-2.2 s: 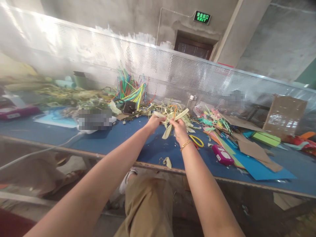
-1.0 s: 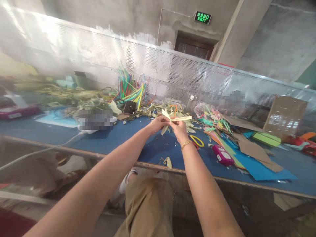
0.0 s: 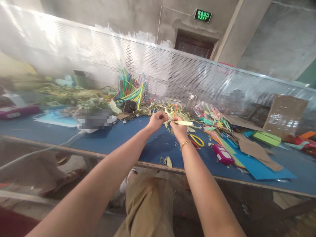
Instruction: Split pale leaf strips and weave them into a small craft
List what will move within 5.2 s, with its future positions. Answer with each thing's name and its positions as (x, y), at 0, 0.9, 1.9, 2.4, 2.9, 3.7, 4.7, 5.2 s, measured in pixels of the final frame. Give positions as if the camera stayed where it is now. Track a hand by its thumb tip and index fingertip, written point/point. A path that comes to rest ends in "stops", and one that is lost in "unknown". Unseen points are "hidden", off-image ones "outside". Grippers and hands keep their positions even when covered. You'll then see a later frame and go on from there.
right hand: (171, 123)/(172, 121) (172, 120)/(172, 118) (169, 120)/(170, 119) (170, 121)/(171, 121) (169, 122)/(167, 126) (167, 124)/(165, 130) (171, 120)/(170, 119) (171, 120)/(170, 120)

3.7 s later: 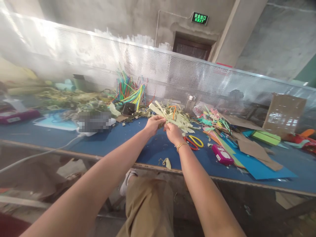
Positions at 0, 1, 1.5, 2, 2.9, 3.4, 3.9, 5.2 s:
right hand: (165, 125)/(164, 131) (169, 121)/(169, 121) (170, 121)/(169, 122) (168, 123)/(169, 122) (171, 120)/(169, 120) (171, 120)/(170, 121) (171, 119)/(170, 121) (172, 119)/(172, 125)

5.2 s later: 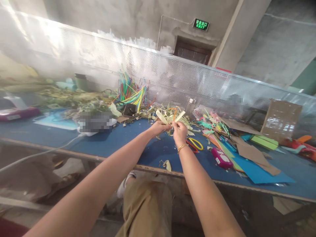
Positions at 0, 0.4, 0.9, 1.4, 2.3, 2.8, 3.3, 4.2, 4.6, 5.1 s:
pale leaf strip craft: (171, 124) (171, 124) (162, 119) (168, 122) (168, 122) (168, 122) (169, 123) (175, 122) stops
left hand: (172, 127)/(170, 129) (173, 128)/(171, 129) (162, 117)/(160, 118) (169, 122)/(167, 121) (170, 125)/(167, 125) (169, 124)/(168, 124) (170, 126)/(168, 126) (161, 117)/(156, 120) (158, 119)/(156, 117) (158, 119)/(157, 119)
right hand: (173, 122)/(172, 127) (175, 121)/(174, 125) (180, 121)/(178, 121) unknown

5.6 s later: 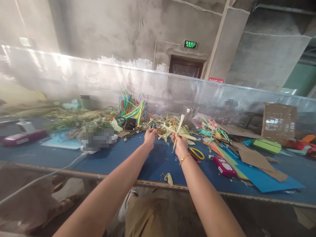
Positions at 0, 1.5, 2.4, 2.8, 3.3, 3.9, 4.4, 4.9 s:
pale leaf strip craft: (177, 134) (166, 133) (165, 134) (164, 133) (163, 133) (163, 132) (160, 132) (154, 130)
left hand: (157, 131)/(156, 130) (167, 136)/(166, 138) (168, 135)/(166, 138) (169, 136)/(166, 139) (168, 134)/(164, 137) (166, 134)/(163, 136) (163, 131)/(161, 134) (159, 129)/(157, 131)
right hand: (174, 133)/(174, 134) (168, 136)/(168, 137) (168, 137)/(167, 140) (168, 138)/(166, 139) (166, 138)/(165, 142) (168, 137)/(168, 142) (165, 139)/(165, 144) (165, 137)/(166, 142)

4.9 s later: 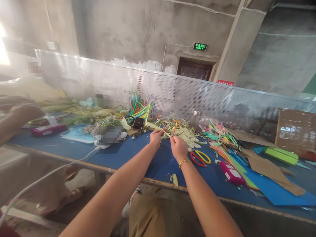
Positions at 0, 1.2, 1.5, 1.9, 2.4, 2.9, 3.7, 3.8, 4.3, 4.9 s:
pale leaf strip craft: (161, 130) (169, 132) stops
left hand: (166, 129)/(164, 132) (172, 133)/(171, 135) (175, 135)/(175, 136) (175, 136)/(173, 138) (173, 133)/(169, 134) (172, 134)/(168, 135) stops
right hand: (171, 138)/(172, 143) (178, 135)/(179, 135) (174, 139)/(175, 137) (176, 138)/(175, 138) (175, 138)/(175, 140) (173, 139)/(175, 138) (177, 141)/(176, 143) (177, 141)/(176, 141) (176, 138)/(175, 140) (175, 138)/(176, 137)

